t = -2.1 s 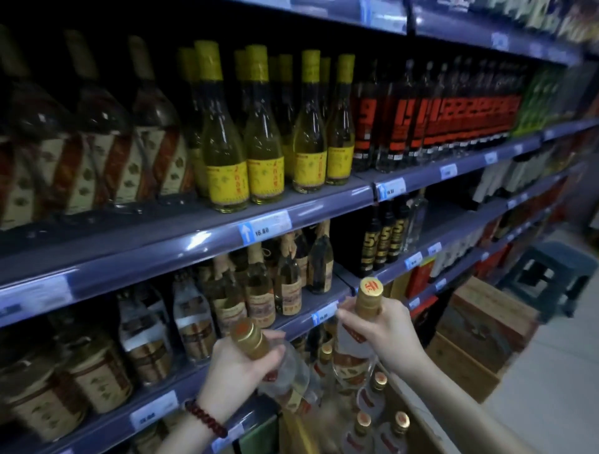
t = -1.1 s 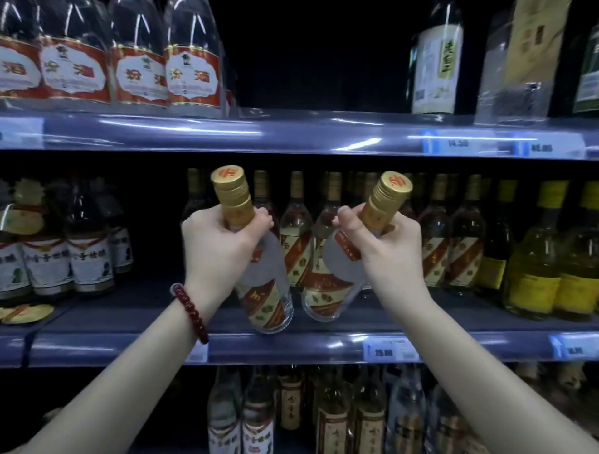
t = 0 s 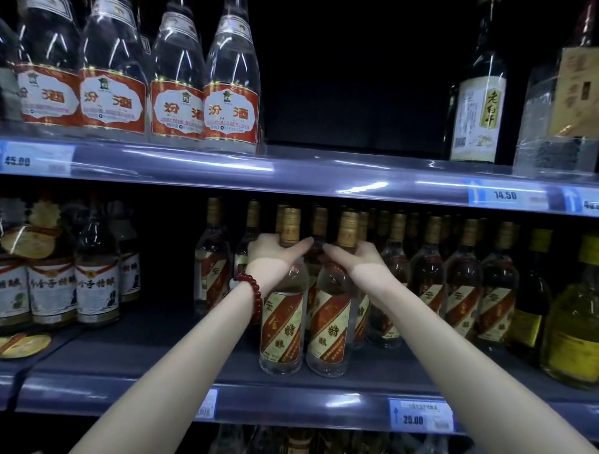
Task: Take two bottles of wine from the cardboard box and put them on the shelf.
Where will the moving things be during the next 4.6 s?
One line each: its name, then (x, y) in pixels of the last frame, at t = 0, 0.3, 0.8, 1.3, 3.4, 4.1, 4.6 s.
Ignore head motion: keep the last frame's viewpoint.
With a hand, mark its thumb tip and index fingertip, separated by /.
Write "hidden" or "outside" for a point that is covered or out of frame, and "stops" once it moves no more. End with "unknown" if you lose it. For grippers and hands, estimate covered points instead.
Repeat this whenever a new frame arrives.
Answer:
left hand: (309, 234)/(298, 250) (311, 246)/(300, 246) (306, 336)/(283, 312) (312, 330)/(283, 310) outside outside outside
right hand: (324, 245)/(323, 247) (315, 247)/(318, 241) (306, 334)/(339, 316) (315, 327)/(346, 306) outside outside outside

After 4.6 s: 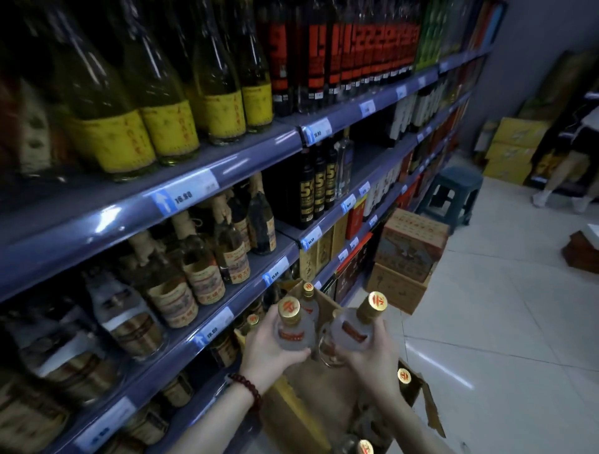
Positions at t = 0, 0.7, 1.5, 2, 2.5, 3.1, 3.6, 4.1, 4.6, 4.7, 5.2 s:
clear gold-capped bottle with red-striped label: (294, 332) outside outside outside outside outside outside stops
clear gold-capped bottle with red-striped label: (350, 332) outside outside outside outside outside stops
clear gold-capped bottle with red-striped label: (358, 447) (358, 447) (358, 447) (358, 447) (358, 447) (358, 447) (358, 447) (358, 447) (358, 447) (358, 447) (377, 423)
left hand: (312, 352)/(295, 320) outside outside outside outside unknown
right hand: (329, 348)/(351, 317) outside outside outside outside outside (172, 248)/(190, 223) (391, 350)/(405, 336) (398, 419)/(414, 411) (392, 422)/(406, 414) (377, 428)/(380, 417)

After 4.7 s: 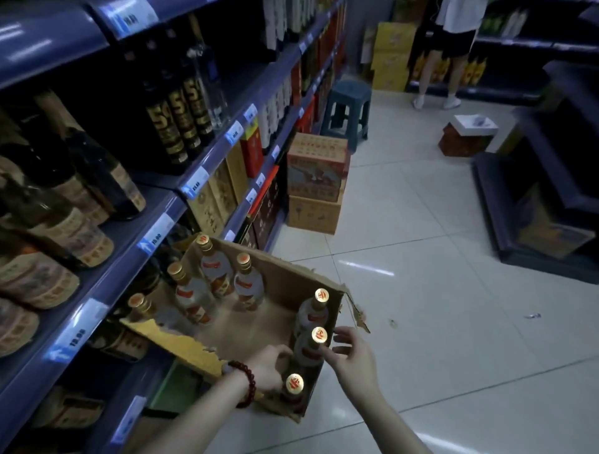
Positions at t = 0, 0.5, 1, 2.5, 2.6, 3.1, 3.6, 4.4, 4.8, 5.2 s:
clear gold-capped bottle with red-striped label: (292, 391) (293, 388) (280, 374) hidden hidden hidden hidden hidden hidden hidden
clear gold-capped bottle with red-striped label: (310, 348) (311, 348) (311, 347) outside hidden hidden hidden hidden hidden hidden
left hand: (281, 386)/(291, 350) (300, 402)/(304, 376) (294, 388)/(303, 359) unknown
right hand: (318, 346)/(330, 333) (309, 355)/(310, 344) (298, 353)/(303, 332) outside unknown

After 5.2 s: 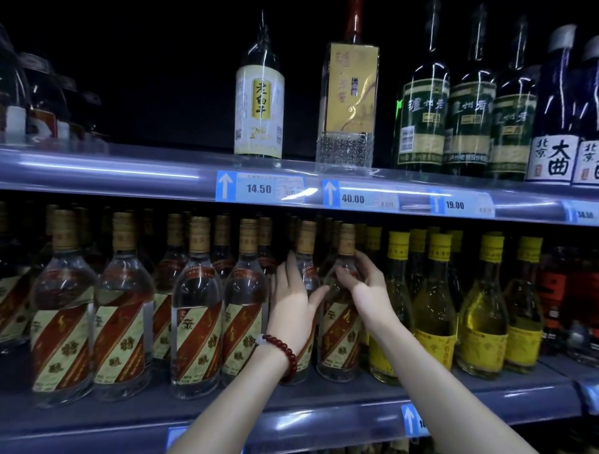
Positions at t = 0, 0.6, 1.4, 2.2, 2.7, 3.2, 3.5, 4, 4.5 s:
left hand: (326, 286)/(291, 254) (313, 290)/(285, 255) outside outside outside outside outside outside outside
right hand: (335, 269)/(341, 252) (335, 266)/(348, 250) outside outside outside outside outside outside outside

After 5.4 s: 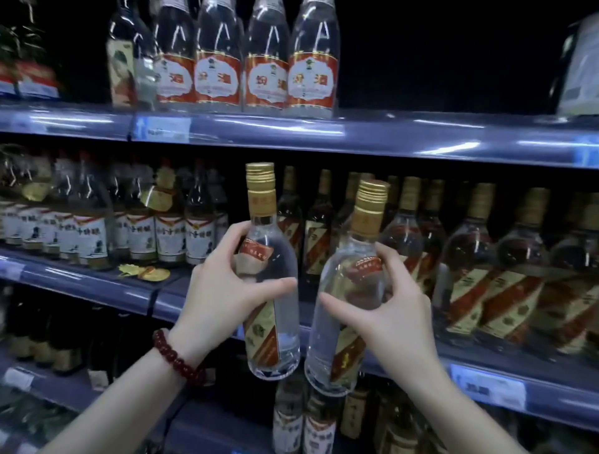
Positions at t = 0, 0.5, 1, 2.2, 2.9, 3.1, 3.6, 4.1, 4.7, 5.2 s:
clear gold-capped bottle with red-striped label: (268, 283) (238, 240) (260, 241) (275, 235) (272, 229) stops
clear gold-capped bottle with red-striped label: (346, 298) (282, 239) (295, 243) (303, 237) (305, 229) stops
left hand: (299, 285)/(273, 228) (261, 238)/(238, 196) (279, 231)/(261, 202) (285, 246)/(264, 208) (295, 256)/(272, 208) (374, 281)/(355, 228) outside outside outside outside
right hand: (318, 302)/(356, 246) (259, 238)/(297, 196) (278, 232)/(314, 205) (289, 242)/(326, 218) (295, 247)/(333, 219) (379, 262)/(399, 240) outside outside outside outside

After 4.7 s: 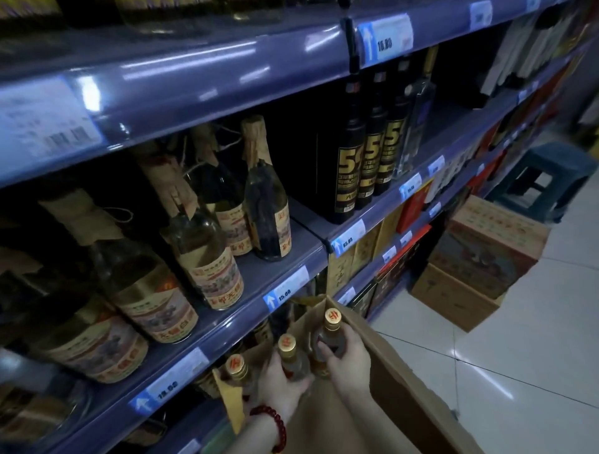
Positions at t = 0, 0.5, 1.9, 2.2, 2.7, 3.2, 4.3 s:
clear gold-capped bottle with red-striped label: (293, 363) (293, 358) (292, 375) outside hidden hidden hidden
clear gold-capped bottle with red-striped label: (328, 342) (324, 340) (359, 367) (332, 410) hidden hidden hidden
left hand: (319, 376)/(292, 352) (312, 360)/(284, 334) (317, 409)/(287, 335) outside/(237, 406) unknown
right hand: (315, 349)/(328, 324) (308, 351)/(315, 323) (351, 332)/(365, 345) (316, 356)/(344, 399) unknown

